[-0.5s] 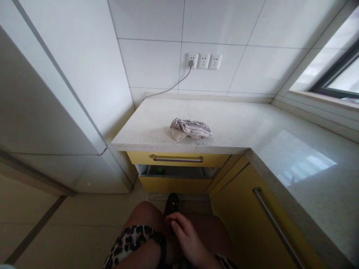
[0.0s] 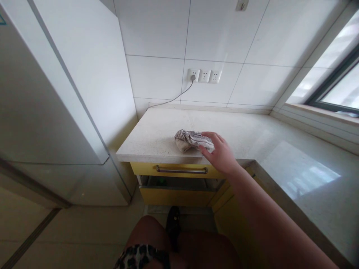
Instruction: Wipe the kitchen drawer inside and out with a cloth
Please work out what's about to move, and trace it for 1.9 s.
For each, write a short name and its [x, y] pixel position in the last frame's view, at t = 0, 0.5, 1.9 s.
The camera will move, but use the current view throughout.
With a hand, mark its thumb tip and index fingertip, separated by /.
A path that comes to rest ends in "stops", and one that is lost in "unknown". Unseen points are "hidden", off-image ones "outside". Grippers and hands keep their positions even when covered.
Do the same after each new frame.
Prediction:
yellow drawer with metal bar handle: [181, 170] [181, 170] [182, 199]
right hand: [200, 147]/[200, 135] [184, 144]/[187, 129] [191, 138]/[195, 135]

